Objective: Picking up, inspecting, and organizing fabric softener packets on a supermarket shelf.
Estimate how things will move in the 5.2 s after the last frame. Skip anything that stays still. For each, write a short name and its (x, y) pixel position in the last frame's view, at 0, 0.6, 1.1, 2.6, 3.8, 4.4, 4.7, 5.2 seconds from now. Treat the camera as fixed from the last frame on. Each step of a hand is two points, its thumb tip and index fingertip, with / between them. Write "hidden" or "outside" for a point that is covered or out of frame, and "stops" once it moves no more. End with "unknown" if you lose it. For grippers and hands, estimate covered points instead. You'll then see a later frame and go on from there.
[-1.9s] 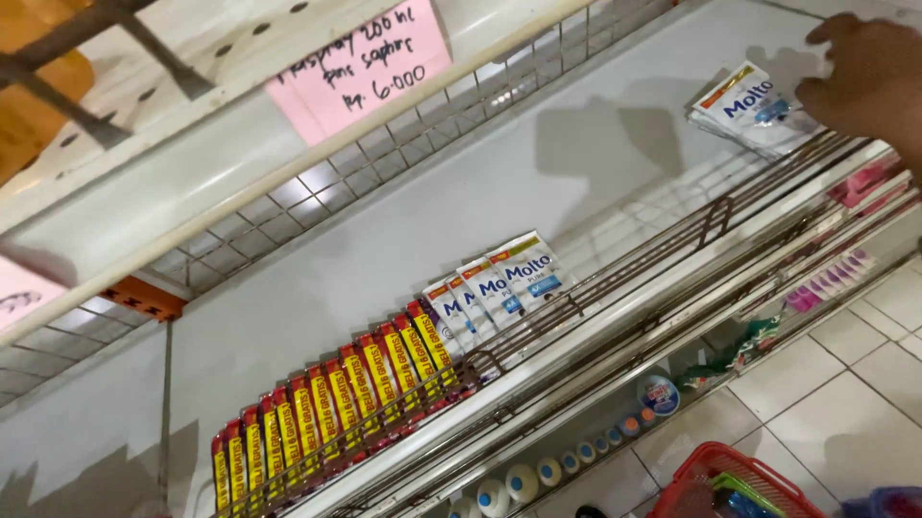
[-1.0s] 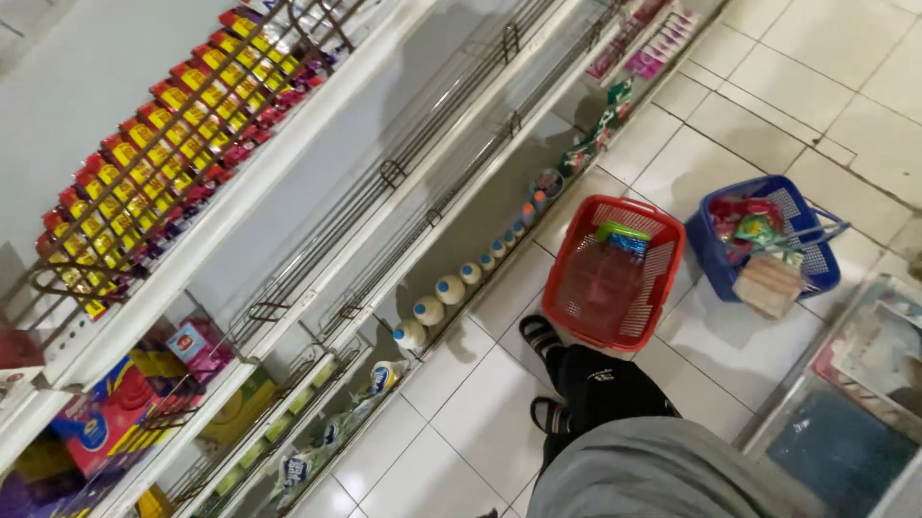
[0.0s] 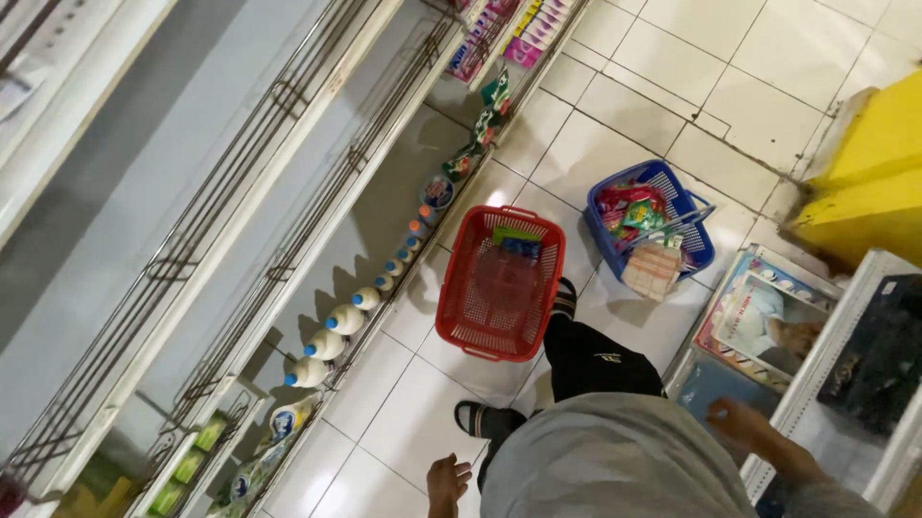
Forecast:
pink Molto sachet: hidden hidden hidden hidden hidden hidden (508, 189) (418, 344)
bunch of blue Molto sachets: (519, 249) (519, 249) (519, 249) (519, 249) (513, 216) (535, 232) (511, 247) (411, 357)
left hand: (453, 449)/(458, 453) (498, 376)/(497, 376) (486, 325)/(477, 334) (502, 319)/(498, 323) (513, 313)/(513, 318) (561, 236)/(542, 232) (518, 237)/(505, 217) (446, 347)/(433, 305)
right hand: (702, 412)/(704, 406) (677, 278)/(673, 276) (715, 359)/(715, 370) (535, 235)/(540, 225) (525, 221)/(525, 205) (566, 246)/(564, 217) (551, 271)/(520, 218) (463, 307)/(428, 256)

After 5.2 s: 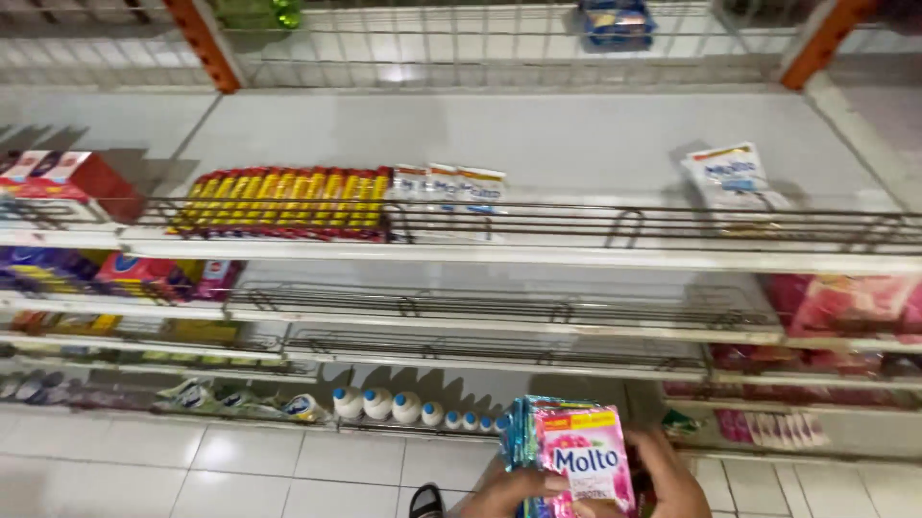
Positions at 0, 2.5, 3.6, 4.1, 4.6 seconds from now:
pink Molto sachet: (583, 460) (468, 173) stops
bunch of blue Molto sachets: (524, 446) (414, 390) (391, 366) (414, 391) (427, 406)
blue Molto sachet: hidden (422, 386) (509, 106) (480, 146) (463, 141)
left hand: (550, 476)/(568, 444) (414, 407)/(436, 396) (400, 371)/(418, 358) unknown
right hand: (590, 475)/(615, 422) (508, 167)/(541, 144) (534, 117)/(548, 102) (496, 168)/(527, 153) (476, 169)/(495, 135)

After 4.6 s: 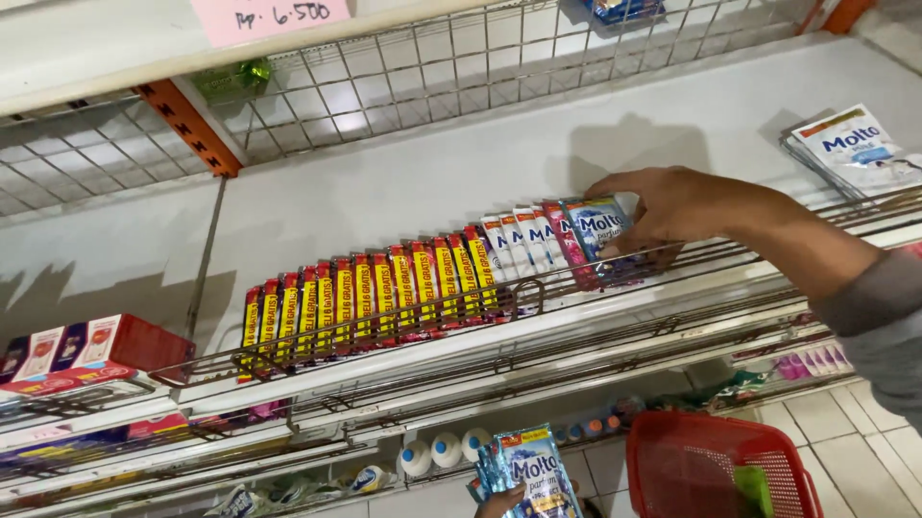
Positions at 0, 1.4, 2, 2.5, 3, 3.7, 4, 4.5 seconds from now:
bunch of blue Molto sachets: (527, 476) (665, 435) hidden hidden (663, 428) (659, 414) (663, 421) (698, 400)
blue Molto sachet: (605, 239) (672, 236) stops
blue Molto sachet: hidden (713, 180) (691, 228) (697, 240) (693, 241) (697, 229) stops
blue Molto sachet: hidden hidden hidden hidden hidden (828, 292) (777, 157) (726, 213)
left hand: outside/(506, 497) (687, 450)/(670, 403) unknown
right hand: (598, 253)/(587, 200) (685, 189)/(679, 165) (673, 266)/(647, 198) (666, 275)/(648, 219) (666, 253)/(657, 196) (756, 337)/(744, 310) (716, 190)/(720, 163) (677, 248)/(677, 197)

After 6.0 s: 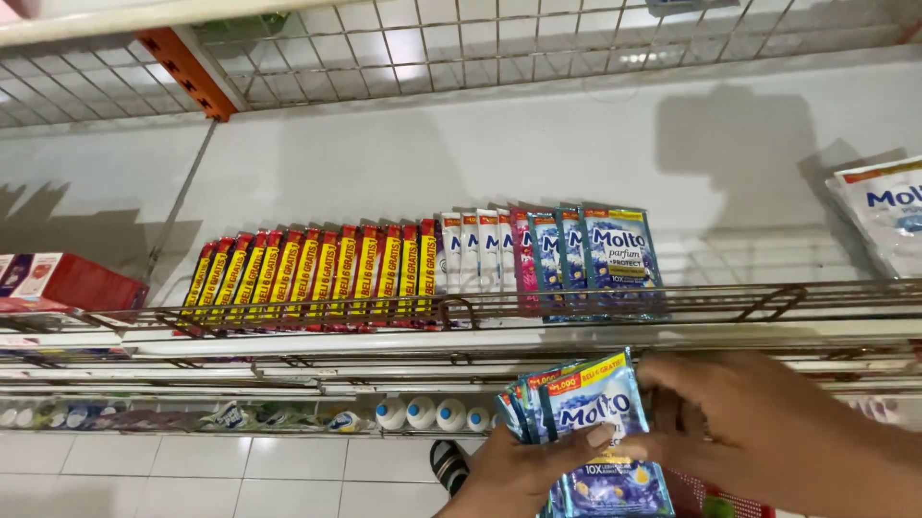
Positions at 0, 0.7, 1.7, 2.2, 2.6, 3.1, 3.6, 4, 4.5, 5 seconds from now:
bunch of blue Molto sachets: (555, 443) (558, 468) (568, 468) (573, 468) (570, 438) (571, 461) (548, 464) (551, 464) (553, 465) (571, 445)
blue Molto sachet: (605, 439) (699, 213) (646, 262) (642, 265) (631, 261) stops
blue Molto sachet: hidden hidden hidden hidden (613, 439) (701, 308) (665, 232) (693, 252) (666, 262) (656, 259)
left hand: (601, 435)/(597, 396) (565, 459)/(571, 435) unknown
right hand: (622, 421)/(622, 369) (701, 218)/(709, 196) (635, 306)/(626, 213) (632, 286)/(625, 207) (618, 379)/(648, 349) (686, 305)/(693, 265) (649, 222)/(667, 201) (655, 276)/(662, 191) (653, 286)/(644, 211) (654, 302)/(680, 290)

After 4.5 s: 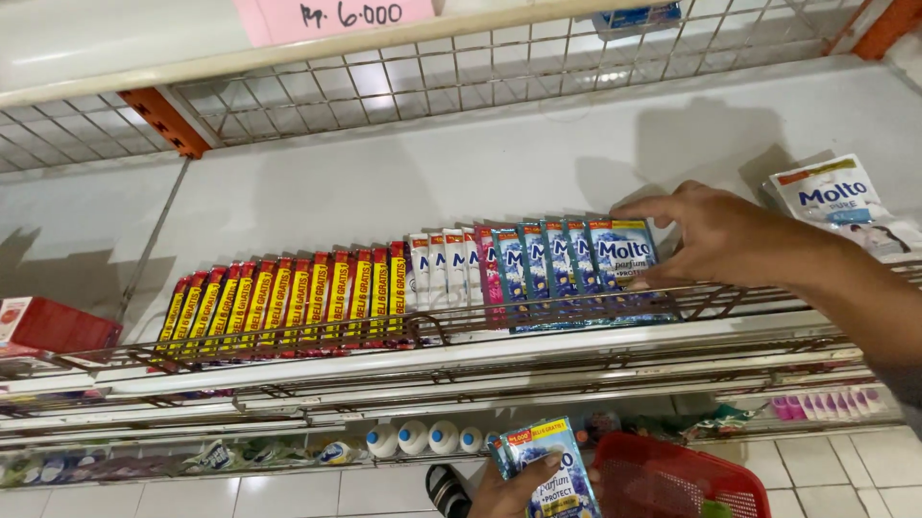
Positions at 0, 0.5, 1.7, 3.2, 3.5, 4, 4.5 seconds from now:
bunch of blue Molto sachets: (547, 472) (562, 450) (543, 462) (578, 445) (660, 253) (646, 242) (641, 258)
blue Molto sachet: (627, 265) (603, 263) stops
blue Molto sachet: hidden hidden (646, 240) (613, 264) stops
left hand: (555, 454)/(559, 430) (556, 428)/(564, 404) (542, 437)/(574, 432) (544, 417)/(578, 387) (573, 451)/(586, 412) (563, 462)/(570, 454) (558, 465)/(565, 457)
right hand: (630, 288)/(618, 216) (628, 304)/(653, 291) (639, 252)/(675, 219) (608, 473)/(594, 430) (672, 301)/(667, 261) (647, 266)/(677, 224) (641, 285)/(643, 216)

